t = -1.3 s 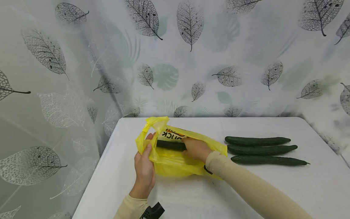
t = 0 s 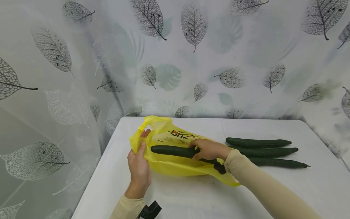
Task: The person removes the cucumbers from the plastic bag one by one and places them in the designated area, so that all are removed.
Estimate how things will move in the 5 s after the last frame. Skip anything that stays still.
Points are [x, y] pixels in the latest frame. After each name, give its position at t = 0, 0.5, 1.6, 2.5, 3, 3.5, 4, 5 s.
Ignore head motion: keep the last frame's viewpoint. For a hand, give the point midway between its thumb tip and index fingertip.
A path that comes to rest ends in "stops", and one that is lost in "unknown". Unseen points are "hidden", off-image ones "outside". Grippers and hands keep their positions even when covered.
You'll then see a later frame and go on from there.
dark green cucumber: [184, 153] [186, 153] [222, 110] [265, 154] [265, 171] stops
left hand: [145, 136] [144, 137] [143, 139] [143, 140] [141, 141] [141, 141] [141, 143] [136, 146]
right hand: [191, 154] [194, 155] [224, 125] [273, 156] [278, 173] stops

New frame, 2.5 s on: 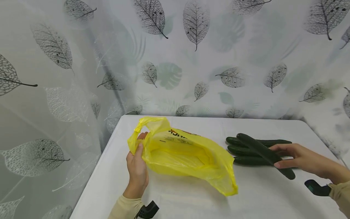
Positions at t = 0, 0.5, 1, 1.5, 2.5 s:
yellow plastic bag: [183, 156] [182, 157] [181, 157] [180, 158] [177, 158]
dark green cucumber: [266, 154] [266, 171] stops
left hand: [143, 138] [142, 139] [141, 139] [141, 142] [136, 144]
right hand: [273, 157] [278, 174] stops

